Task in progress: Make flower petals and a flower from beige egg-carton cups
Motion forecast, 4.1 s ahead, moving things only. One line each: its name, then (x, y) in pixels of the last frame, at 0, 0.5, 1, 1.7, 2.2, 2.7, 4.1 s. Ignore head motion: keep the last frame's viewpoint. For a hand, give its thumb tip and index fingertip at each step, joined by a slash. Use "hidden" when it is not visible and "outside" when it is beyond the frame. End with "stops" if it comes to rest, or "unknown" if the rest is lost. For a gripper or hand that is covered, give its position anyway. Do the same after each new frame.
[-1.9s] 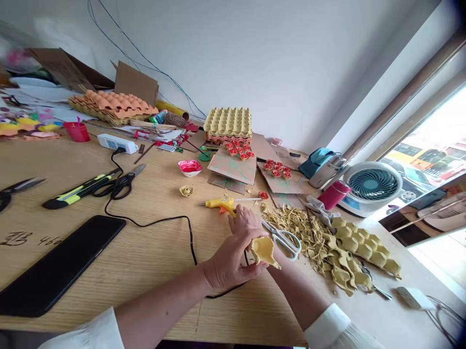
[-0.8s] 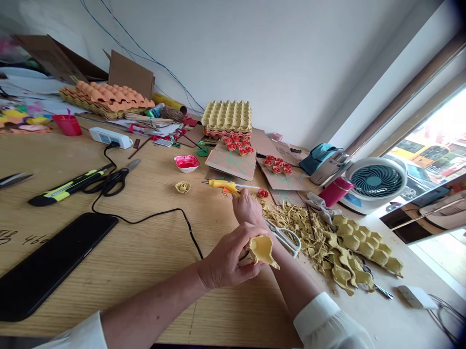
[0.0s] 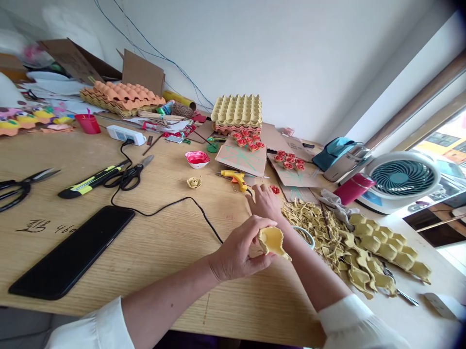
beige egg-carton cup: (272, 240) (263, 224) (257, 221) (256, 217) (262, 222) (271, 237) (258, 222)
white-handled scissors: (303, 236) (299, 228) (307, 225) (319, 231) (330, 227) (338, 226) (314, 241)
left hand: (276, 256)/(277, 227) (270, 237)/(261, 216) (265, 231)/(259, 212) (253, 214)/(260, 209) (264, 223)/(262, 214) (278, 240)/(266, 234) (265, 232)/(260, 211)
right hand: (249, 195)/(253, 192) (288, 232)/(289, 230) (295, 239)/(295, 238) (283, 243)/(286, 250) (281, 241)/(280, 237) (279, 239)/(285, 229) (275, 251)/(278, 246)

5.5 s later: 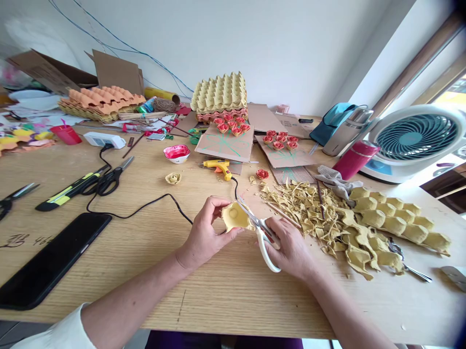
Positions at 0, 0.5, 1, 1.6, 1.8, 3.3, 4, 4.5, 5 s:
beige egg-carton cup: (235, 217) (240, 223) (239, 220) (230, 210) (228, 210) (235, 219) (235, 214) (240, 223) (240, 217)
left hand: (243, 228)/(232, 206) (244, 233)/(236, 212) (245, 234)/(238, 210) (242, 225)/(235, 200) (240, 221)/(232, 199) (243, 229)/(234, 206) (241, 227)/(231, 207) (244, 236)/(237, 217) (245, 229)/(237, 211)

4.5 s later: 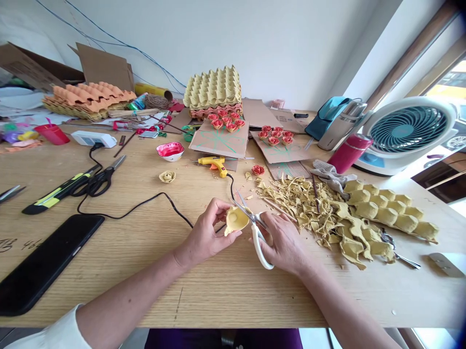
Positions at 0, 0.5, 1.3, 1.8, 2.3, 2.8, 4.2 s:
beige egg-carton cup: (236, 219) (235, 213) (230, 211) (234, 216) (233, 212) (238, 218) (238, 215)

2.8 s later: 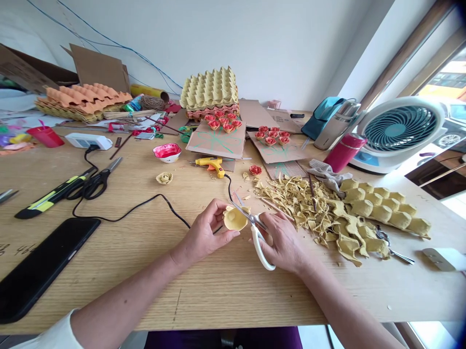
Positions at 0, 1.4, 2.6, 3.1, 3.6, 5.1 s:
white-handled scissors: (256, 226) (255, 227) (256, 224) (256, 226) (257, 227) (266, 215)
left hand: (240, 233)/(232, 215) (238, 228)/(235, 210) (234, 223)/(238, 205) (233, 224)/(239, 207) (229, 219)/(236, 208) (232, 222)/(231, 201)
right hand: (254, 236)/(263, 236) (251, 234)/(264, 238) (255, 232)/(263, 233) (255, 235)/(261, 234) (257, 236)/(268, 242) (265, 219)/(258, 231)

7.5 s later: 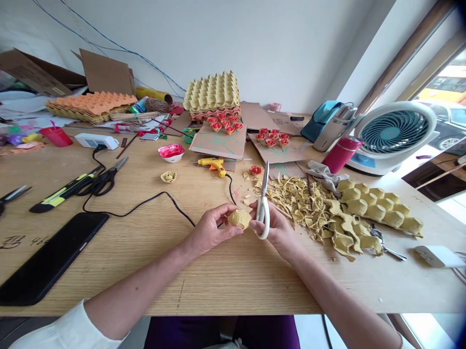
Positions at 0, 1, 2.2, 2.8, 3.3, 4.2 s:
beige egg-carton cup: (240, 219) (241, 217) (234, 208) (218, 207) (216, 207) (215, 200)
white-handled scissors: (263, 203) (276, 205) (273, 205) (266, 210) (278, 198) (334, 215)
left hand: (245, 231)/(243, 215) (243, 224)/(244, 211) (233, 214)/(234, 200) (215, 200)/(218, 199) (219, 208)/(217, 200) (216, 200)/(219, 194)
right hand: (249, 225)/(251, 210) (253, 222)/(252, 208) (259, 211)/(261, 207) (263, 214)/(269, 219) (278, 207)/(279, 205) (307, 196)/(308, 193)

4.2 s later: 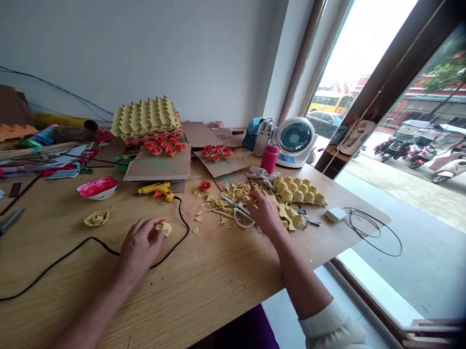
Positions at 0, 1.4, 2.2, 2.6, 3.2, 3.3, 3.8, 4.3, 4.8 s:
beige egg-carton tray section: (299, 191) (209, 175) (201, 203) (206, 206) (209, 210) (208, 209) (210, 213) stops
left hand: (164, 228)/(167, 221) (168, 200)/(177, 192) (174, 212)/(180, 206) (172, 211)/(178, 205) (171, 210)/(181, 210) (167, 209)/(181, 208) (169, 210)/(181, 210) (172, 212)/(183, 212) (170, 209)/(186, 215)
right hand: (250, 199)/(251, 196) (211, 220)/(199, 207) (234, 193)/(223, 187) (250, 186)/(232, 187) (247, 188)/(231, 190) (247, 188)/(231, 190) (252, 185)/(233, 189) (240, 196)/(231, 192) (238, 195)/(232, 191)

